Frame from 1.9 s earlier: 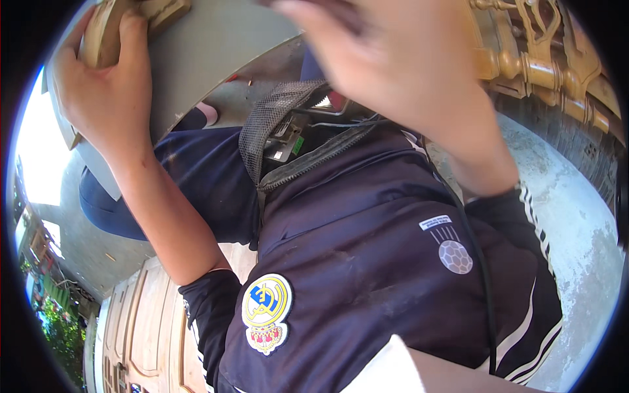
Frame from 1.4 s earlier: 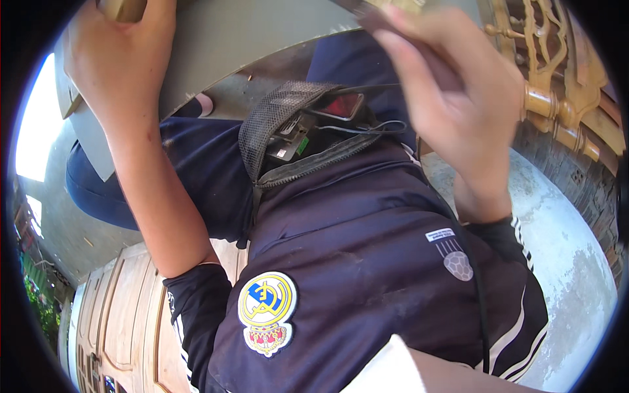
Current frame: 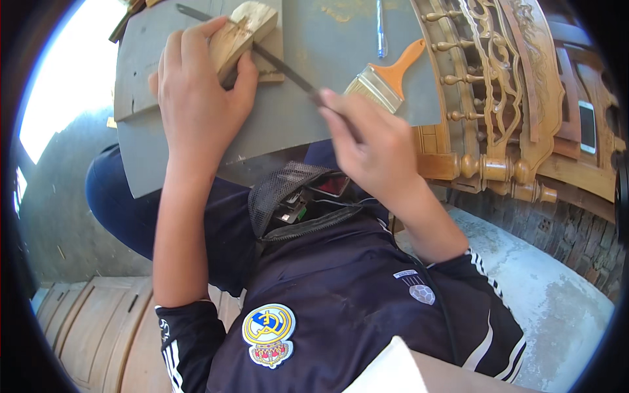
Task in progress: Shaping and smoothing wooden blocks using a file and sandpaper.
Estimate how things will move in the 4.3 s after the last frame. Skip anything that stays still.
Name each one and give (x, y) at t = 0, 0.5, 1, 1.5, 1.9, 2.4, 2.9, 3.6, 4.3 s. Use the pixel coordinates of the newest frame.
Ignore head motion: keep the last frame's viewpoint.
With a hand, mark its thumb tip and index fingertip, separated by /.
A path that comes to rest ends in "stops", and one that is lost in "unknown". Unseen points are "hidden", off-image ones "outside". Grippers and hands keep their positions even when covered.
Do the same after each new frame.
light wooden block: (236, 41) (237, 41) (237, 41) (241, 42) (266, 39) (249, 32) (218, 53) (227, 40) (218, 42)
hand saw with maroon handle: (295, 79) (285, 71) (281, 63) (286, 67) (327, 96) (310, 78) (257, 76) (300, 89) (276, 65)
left hand: (243, 55)/(226, 24) (241, 58)/(225, 26) (237, 58)/(223, 25) (243, 57)/(227, 26) (267, 57)/(248, 23) (250, 54)/(229, 23) (223, 61)/(205, 35) (227, 54)/(204, 28) (219, 62)/(194, 32)
right hand: (330, 118)/(329, 99) (324, 107)/(320, 91) (315, 99)/(310, 80) (323, 97)/(322, 84) (365, 149)/(369, 137) (346, 122)/(347, 109) (303, 116)/(303, 100) (346, 140)/(347, 125) (340, 109)/(342, 78)

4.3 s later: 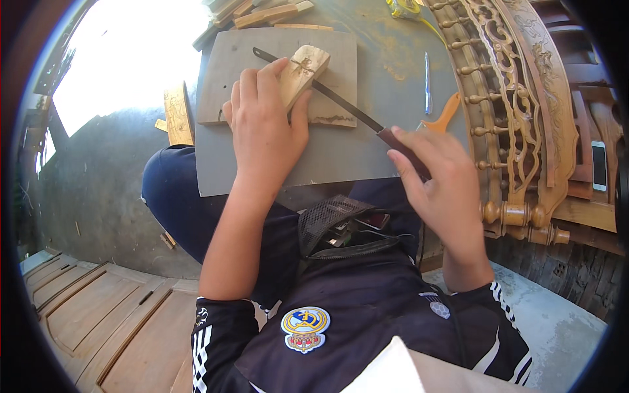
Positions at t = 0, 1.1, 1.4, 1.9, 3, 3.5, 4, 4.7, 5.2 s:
hand saw with maroon handle: (352, 109) (351, 94) stops
black phone: hidden hidden hidden hidden (145, 307) hidden hidden (394, 193) (558, 149)
left hand: (302, 95)/(285, 63) (305, 88)/(292, 69) (271, 117)/(259, 112) (202, 102)/(198, 107) (99, 351)/(108, 327) (242, 200)/(232, 189) (216, 210)/(210, 202) (316, 209)/(317, 216) (255, 177)/(258, 178)
right hand: (398, 154)/(403, 129) (287, 167)/(287, 36) (374, 117)/(404, 21) (369, 115)/(400, 40) (359, 117)/(340, 100) (366, 153)/(351, 142) (392, 180)/(390, 168) (388, 188)/(375, 155) (561, 156)/(569, 154)

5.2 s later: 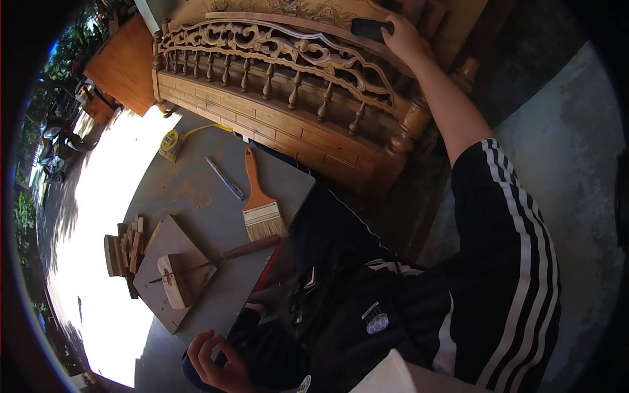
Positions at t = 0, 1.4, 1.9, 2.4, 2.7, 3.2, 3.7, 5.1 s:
light wooden block: (176, 281) (158, 290) (164, 291) (152, 292) (166, 279) (172, 275) (182, 263) (200, 260)
hand saw with maroon handle: (218, 259) (199, 274) (182, 274) (188, 262) (202, 264) (175, 266) (181, 253) (200, 249)
left hand: (213, 339)/(211, 341) (160, 293)/(157, 296) (144, 302)/(165, 290) (149, 298)/(155, 292) (172, 287)/(155, 285) (178, 283)/(160, 284) (190, 273)/(173, 276) (209, 268)/(185, 260)
right hand: (383, 27)/(385, 15) (222, 276)/(209, 267) (218, 278)/(220, 270) (230, 268)/(233, 263) (239, 269)/(238, 260) (200, 271)/(204, 264) (221, 258)/(216, 253) (224, 254)/(238, 247)

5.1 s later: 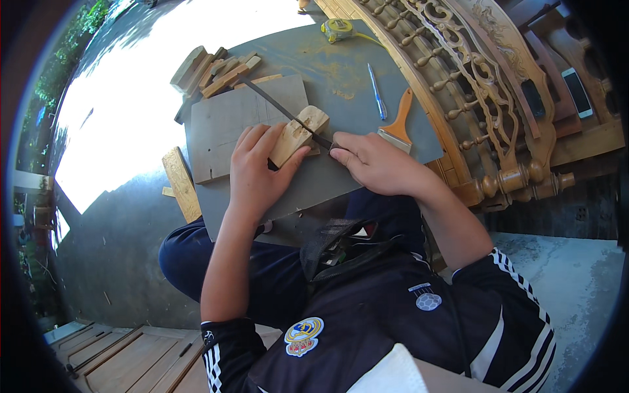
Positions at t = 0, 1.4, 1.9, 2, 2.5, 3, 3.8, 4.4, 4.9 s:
light wooden block: (296, 137) (280, 126) (257, 114) (273, 120) (283, 118) stops
hand saw with maroon handle: (307, 128) (301, 139) (321, 162) (337, 169) (342, 164) (349, 172) (319, 146) (327, 146) (317, 140)
left hand: (302, 150)/(284, 125) (287, 140)/(268, 119) (262, 124)/(241, 109) (276, 128)/(255, 111) (287, 128)/(269, 110) (286, 127)/(266, 110) (294, 133)/(273, 113) stops
right hand: (334, 149)/(346, 154) (332, 169)/(332, 160) (354, 193)/(362, 189) (373, 204)/(381, 201) (376, 199)/(385, 197) (378, 208)/(386, 207) (337, 172)/(347, 171) (346, 177)/(355, 176) (338, 171)/(341, 166)

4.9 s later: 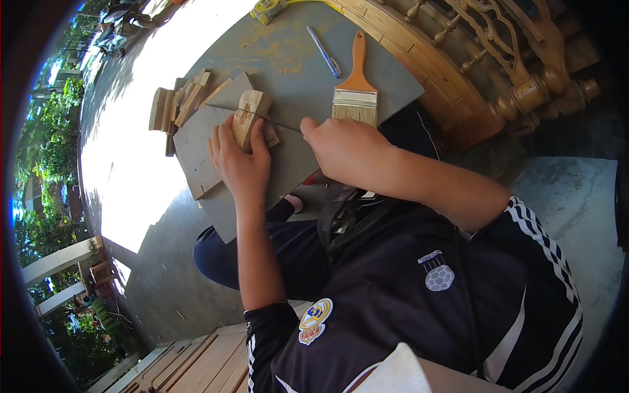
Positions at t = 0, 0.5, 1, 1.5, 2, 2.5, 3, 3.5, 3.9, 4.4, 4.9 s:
light wooden block: (249, 118) (256, 114) (263, 116) (213, 137) (213, 137) (218, 140) (210, 145) (218, 130) (209, 134) stops
hand saw with maroon handle: (280, 124) (286, 120) (293, 122) (331, 156) (310, 106) (253, 88) (253, 88) (253, 88) (253, 88) (272, 64) (240, 21)
small wooden offcut: hidden hidden hidden (328, 132) (328, 132) (328, 132) (284, 115) (282, 85) (293, 46) (296, 39) (296, 39)
left hand: (259, 120)/(236, 115) (266, 119)/(242, 113) (276, 121)/(252, 114) (225, 123)/(205, 130) (222, 128)/(200, 130) (227, 142)/(207, 126) (190, 150)/(204, 112) (227, 134)/(212, 112) (221, 117)/(208, 91) (263, 101)/(255, 133) (272, 120)/(263, 92)
right hand: (319, 143)/(321, 137) (316, 142)/(320, 133) (336, 146)/(336, 136) (389, 169)/(399, 167) (375, 136)/(377, 137) (335, 134)/(312, 106) (296, 131)/(275, 109) (275, 76)/(266, 74) (298, 44)/(294, 44) (307, 89)/(299, 67) (263, 89)/(251, 53)

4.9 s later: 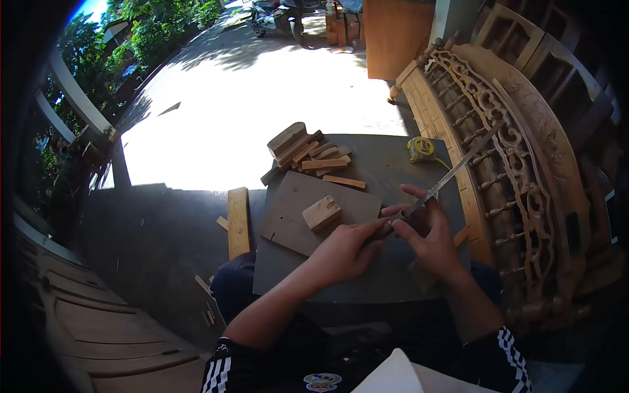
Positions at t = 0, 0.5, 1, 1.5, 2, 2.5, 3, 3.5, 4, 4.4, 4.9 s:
light wooden block: (321, 213) (321, 213) (321, 213) (321, 213) (321, 213) (324, 211) hidden hidden hidden hidden (392, 226)
hand saw with maroon handle: (440, 184) (435, 213) (460, 205) (447, 207) (427, 202) (402, 196) (373, 189) stops
dark red sandpaper: hidden hidden hidden hidden hidden hidden hidden (420, 205) (398, 207) (398, 218) (374, 258)
left hand: (380, 246)/(389, 221) (392, 247)/(396, 230) (396, 229)/(391, 219) (398, 229)/(395, 216) (400, 230)/(399, 216) (377, 223)/(369, 209) (352, 207)/(340, 191) (401, 227)/(406, 205) (386, 238)/(397, 205) (371, 244)/(383, 237) (355, 252)/(351, 265)
right hand: (396, 224)/(406, 188) (461, 220)/(461, 204) (463, 200)/(464, 189) (465, 202)/(471, 190) (480, 200)/(478, 191) (450, 224)/(449, 196) (430, 234)/(425, 208) (413, 244)/(417, 213) (406, 249)/(407, 217) (420, 226)/(427, 198) (396, 263)/(396, 245)

